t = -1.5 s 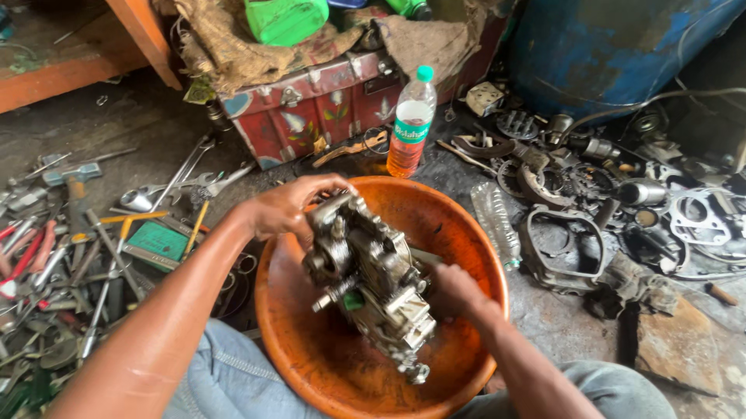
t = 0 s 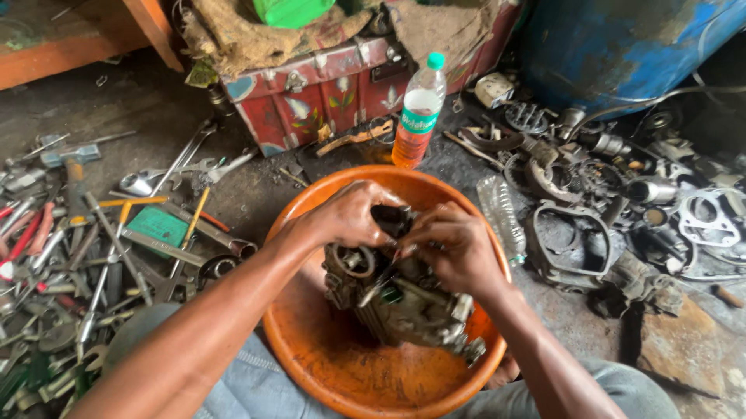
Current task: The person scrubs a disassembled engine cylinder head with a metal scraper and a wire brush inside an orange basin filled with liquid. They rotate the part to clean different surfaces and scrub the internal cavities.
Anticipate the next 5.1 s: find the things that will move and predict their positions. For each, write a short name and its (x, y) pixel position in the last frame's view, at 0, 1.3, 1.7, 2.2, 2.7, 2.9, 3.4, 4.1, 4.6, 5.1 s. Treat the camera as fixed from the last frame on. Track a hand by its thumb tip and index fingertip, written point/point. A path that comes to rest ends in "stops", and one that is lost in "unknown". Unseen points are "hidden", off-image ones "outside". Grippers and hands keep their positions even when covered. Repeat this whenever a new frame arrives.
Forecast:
grey metal engine casing: (394, 291) (376, 291) (379, 289) (370, 278) (372, 285) (368, 285) (374, 287) (367, 289) (370, 295) (374, 298)
small reddish flat scraper: hidden hidden hidden (368, 211) (366, 214) (366, 215) (358, 213) (365, 224) (369, 232) (363, 224)
left hand: (383, 236)/(402, 202) (365, 238)/(352, 217) (369, 238)/(345, 225) (351, 238)/(337, 225) (358, 245)/(326, 234) (353, 245)/(329, 235) (353, 246)/(327, 237) (356, 251)/(322, 254) (359, 251)/(319, 258) (363, 258)/(323, 255)
right hand: (413, 249)/(400, 245) (403, 236)/(391, 200) (353, 251)/(397, 196) (319, 294)/(366, 207) (336, 264)/(368, 213) (334, 280)/(366, 213) (343, 273)/(366, 212) (363, 302)/(373, 236) (370, 314)/(376, 244) (360, 265)/(368, 232)

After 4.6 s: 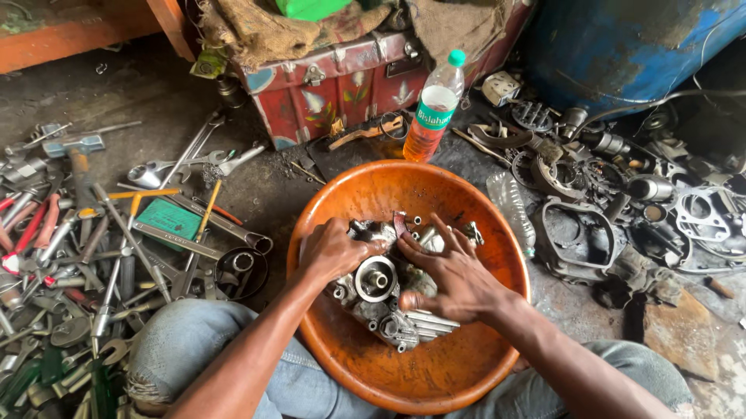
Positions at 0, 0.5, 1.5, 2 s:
grey metal engine casing: (394, 285) (399, 288) (402, 284) (415, 287)
left hand: (384, 243)/(343, 249) (389, 249)/(348, 247) (389, 246)/(350, 248) (404, 256)/(392, 233)
right hand: (406, 302)/(403, 235) (394, 255)/(396, 224) (392, 275)/(397, 231) (397, 296)/(428, 209)

